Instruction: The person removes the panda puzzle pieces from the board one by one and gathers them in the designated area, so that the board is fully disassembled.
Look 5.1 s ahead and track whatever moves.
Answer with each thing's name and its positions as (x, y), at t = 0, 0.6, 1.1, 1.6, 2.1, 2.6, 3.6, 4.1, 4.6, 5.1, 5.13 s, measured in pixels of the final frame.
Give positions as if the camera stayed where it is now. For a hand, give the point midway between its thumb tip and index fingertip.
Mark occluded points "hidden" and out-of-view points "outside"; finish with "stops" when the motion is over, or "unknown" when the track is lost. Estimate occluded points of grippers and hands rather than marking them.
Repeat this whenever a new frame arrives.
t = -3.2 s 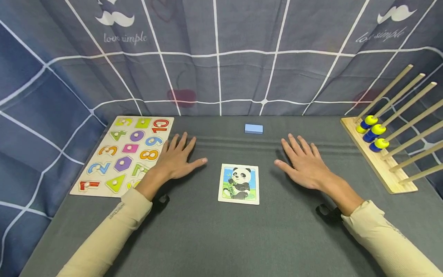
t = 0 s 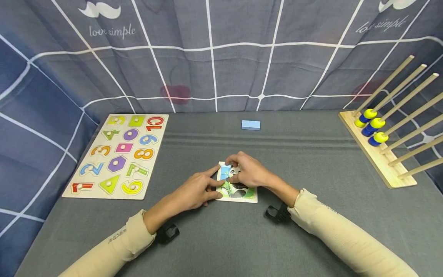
blue sky corner puzzle piece: (226, 170) (226, 171) (226, 171) (225, 170) (226, 169) (226, 169) (225, 170) (235, 169) (264, 168) (267, 169) (267, 169)
right hand: (225, 174) (224, 176) (223, 174) (226, 173) (225, 171) (225, 172) (225, 171) (236, 171) (264, 170) (271, 171) (271, 171)

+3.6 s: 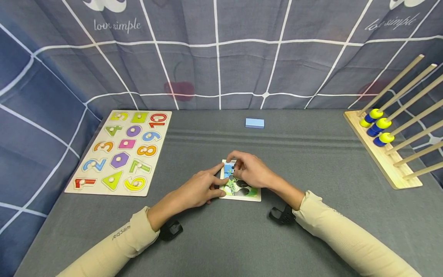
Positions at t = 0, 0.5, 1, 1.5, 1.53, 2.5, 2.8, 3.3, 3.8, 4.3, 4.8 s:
blue sky corner puzzle piece: (229, 168) (239, 168) (268, 166) (272, 168) stops
right hand: (229, 170) (240, 169) (269, 169) (275, 170) (275, 170) (277, 170) (275, 170) (252, 171) (234, 174) stops

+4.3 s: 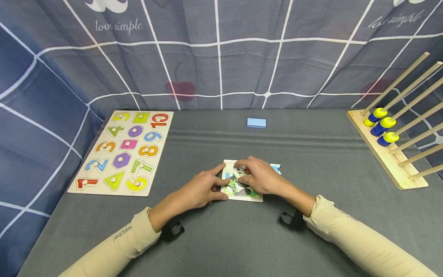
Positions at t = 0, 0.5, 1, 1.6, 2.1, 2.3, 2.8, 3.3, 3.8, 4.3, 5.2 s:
white panda face puzzle piece: (240, 169) (241, 169) (242, 168) (242, 167) (242, 167) (242, 167) (242, 167) (243, 166) (255, 166) (283, 166) (290, 168)
right hand: (235, 176) (234, 175) (237, 171) (243, 169) (242, 168) (242, 168) (241, 170) (241, 169) (253, 168) (282, 168) (291, 169)

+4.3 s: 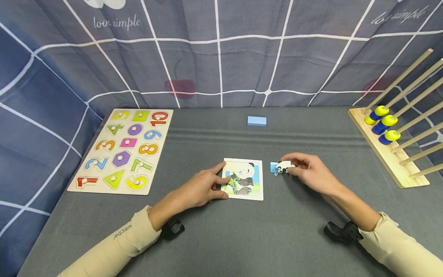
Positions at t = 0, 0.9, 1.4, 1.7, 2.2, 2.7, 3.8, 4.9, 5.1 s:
right hand: (282, 166) (292, 168) (291, 167) (292, 167) (281, 166) (256, 172) (249, 178) (251, 172) (252, 170)

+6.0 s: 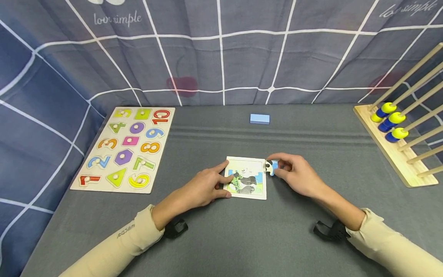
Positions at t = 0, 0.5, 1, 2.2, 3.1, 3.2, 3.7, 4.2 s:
blue corner puzzle piece with panda ear: (271, 166) (297, 167) (312, 168) stops
right hand: (271, 166) (299, 168) (315, 168) (315, 168) (255, 177) (247, 179) (237, 178) (235, 179)

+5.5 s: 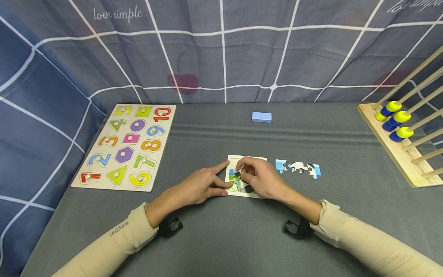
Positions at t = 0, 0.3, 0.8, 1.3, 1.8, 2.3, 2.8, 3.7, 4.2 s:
blue and green bamboo puzzle piece: (235, 175) (237, 172) (257, 179) (279, 183) (282, 180) (282, 180) (282, 180) hidden hidden
right hand: (238, 175) (241, 173) (262, 180) (283, 186) (287, 181) (286, 180) (285, 180) (255, 178) (245, 178)

